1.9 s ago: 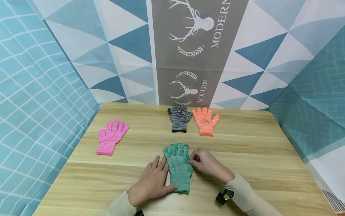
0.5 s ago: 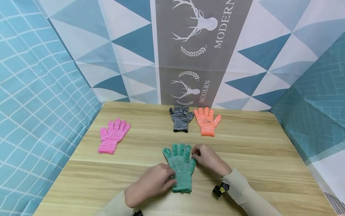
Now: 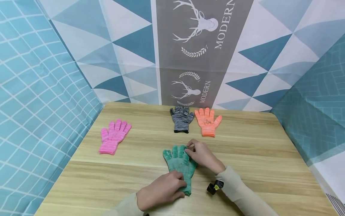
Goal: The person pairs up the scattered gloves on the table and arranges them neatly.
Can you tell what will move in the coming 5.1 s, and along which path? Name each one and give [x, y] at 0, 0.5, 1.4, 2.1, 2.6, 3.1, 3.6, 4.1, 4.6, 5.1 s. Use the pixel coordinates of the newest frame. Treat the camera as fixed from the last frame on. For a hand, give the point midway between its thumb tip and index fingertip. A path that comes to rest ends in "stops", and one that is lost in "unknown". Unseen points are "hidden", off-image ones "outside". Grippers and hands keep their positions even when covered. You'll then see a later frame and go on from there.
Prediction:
left hand: [182, 196] [182, 196] [183, 195] [163, 155] [166, 153] [166, 154] [176, 163] [176, 168] [175, 172] [175, 172]
right hand: [183, 150] [184, 149] [178, 150] [174, 150] [172, 153] [180, 150] [183, 160] [178, 169] [175, 173] [176, 174]

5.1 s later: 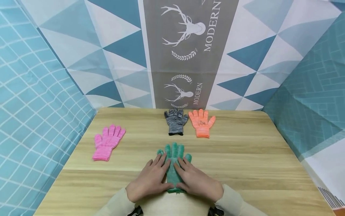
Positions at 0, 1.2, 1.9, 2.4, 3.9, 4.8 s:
pair of green knit gloves: [175, 167] [173, 167] [169, 165] [158, 159] [149, 140] [146, 126]
left hand: [170, 174] [167, 170] [163, 178] [151, 171] unknown
right hand: [171, 176] [168, 180] [167, 178] [156, 172] [146, 158] [145, 143]

